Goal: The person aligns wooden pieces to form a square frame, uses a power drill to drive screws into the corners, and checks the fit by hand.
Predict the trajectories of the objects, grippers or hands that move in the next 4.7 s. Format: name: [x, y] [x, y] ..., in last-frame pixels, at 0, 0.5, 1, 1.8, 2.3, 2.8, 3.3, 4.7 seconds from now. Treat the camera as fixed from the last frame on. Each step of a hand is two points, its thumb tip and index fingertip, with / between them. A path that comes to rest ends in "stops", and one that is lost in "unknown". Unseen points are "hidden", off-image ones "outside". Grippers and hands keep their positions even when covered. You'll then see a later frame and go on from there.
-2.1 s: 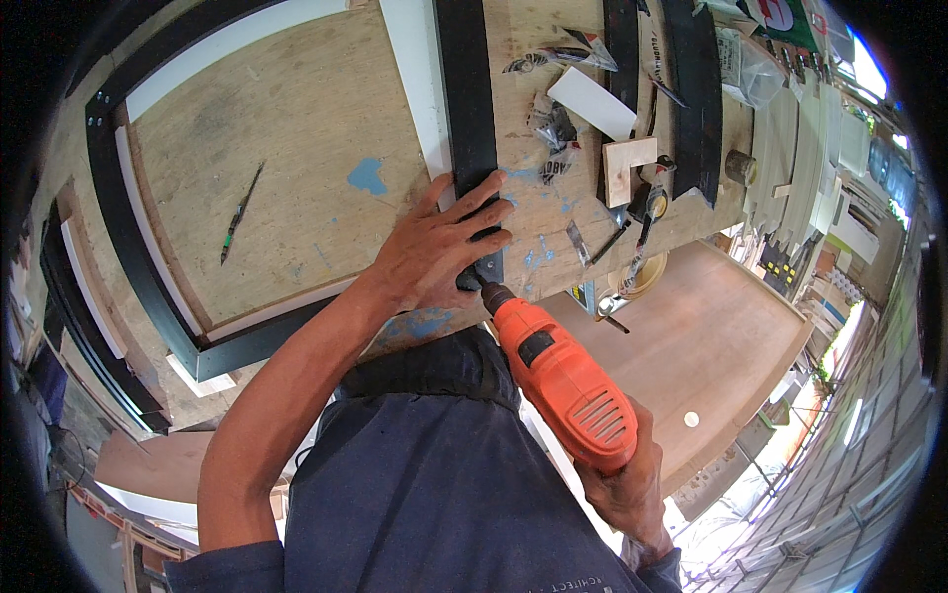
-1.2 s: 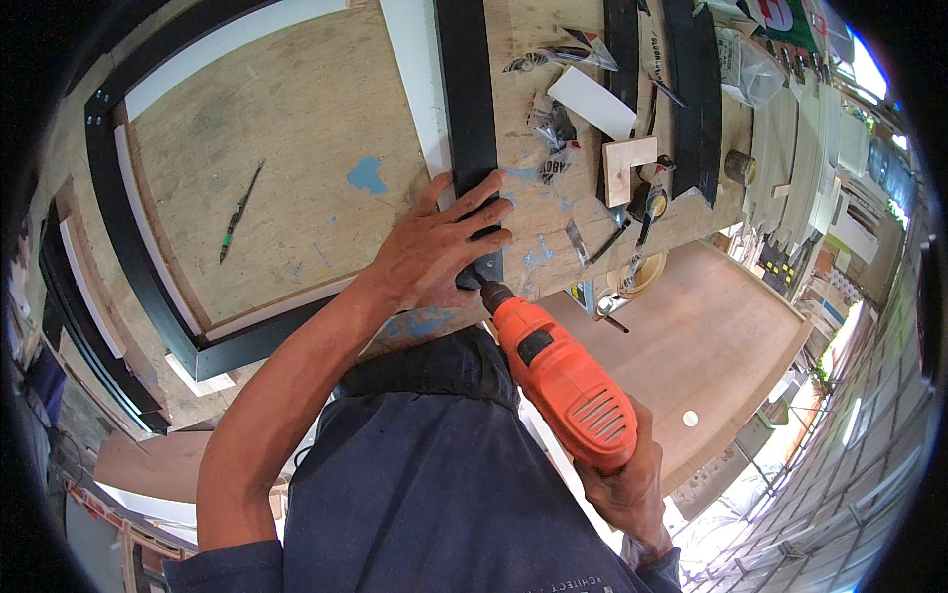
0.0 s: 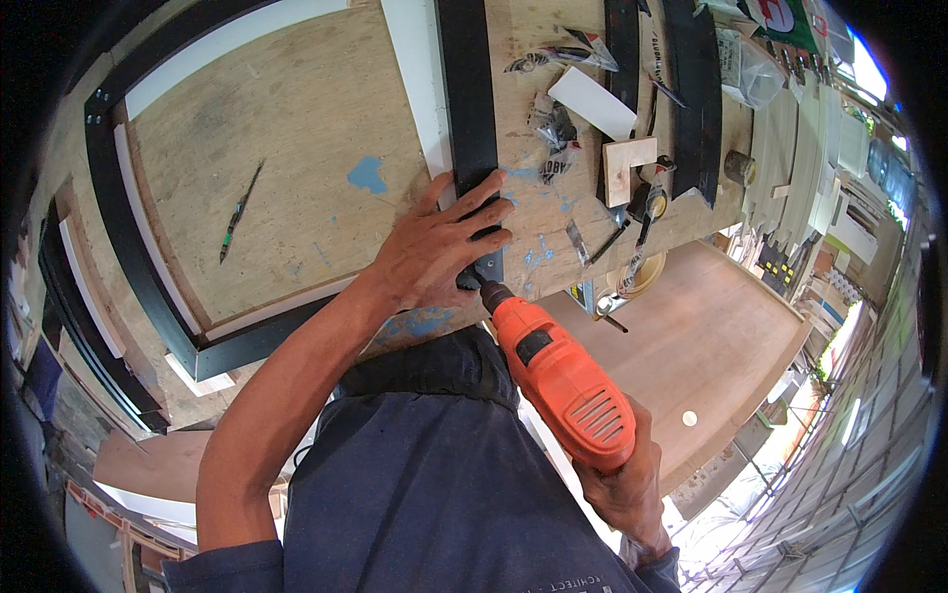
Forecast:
orange power drill: [563, 380] [562, 382] [562, 381] [561, 381] [562, 380] [561, 380] [562, 381] [578, 416]
left hand: [470, 300]/[501, 243] [475, 301]/[500, 242] [473, 301]/[501, 244] [471, 301]/[500, 244] [476, 301]/[500, 242] [478, 301]/[501, 242] [476, 302]/[500, 243] [456, 285]/[490, 230]
right hand: [566, 449]/[610, 394] [566, 450]/[608, 394] [564, 450]/[610, 394] [565, 451]/[610, 392] [565, 450]/[609, 393] [567, 450]/[609, 392] [567, 450]/[610, 392] [572, 485]/[612, 443]

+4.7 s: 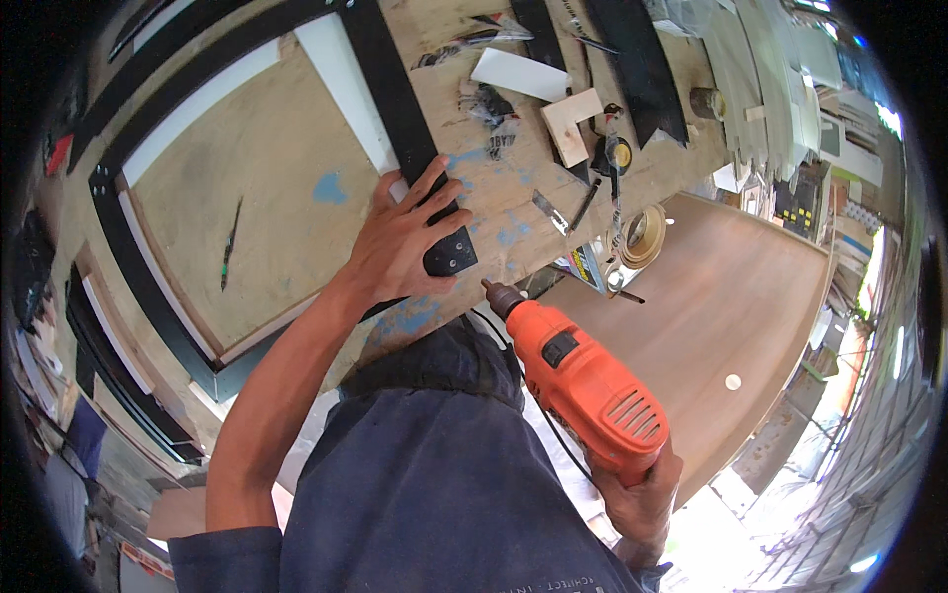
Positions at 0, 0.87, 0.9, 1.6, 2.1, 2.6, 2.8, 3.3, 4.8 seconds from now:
orange power drill: [584, 385] [564, 400] [558, 398] [532, 363] [536, 356] [535, 343] stops
left hand: [442, 280]/[461, 220] [425, 297]/[445, 210] [425, 297]/[444, 211] [426, 299]/[453, 214] [427, 303]/[461, 213] [440, 308]/[467, 214] stops
right hand: [591, 462]/[626, 409] [558, 467]/[598, 418] [558, 466]/[597, 418] [550, 438]/[588, 374] [560, 431]/[589, 369] [567, 425]/[594, 348] [569, 428]/[594, 342] stops

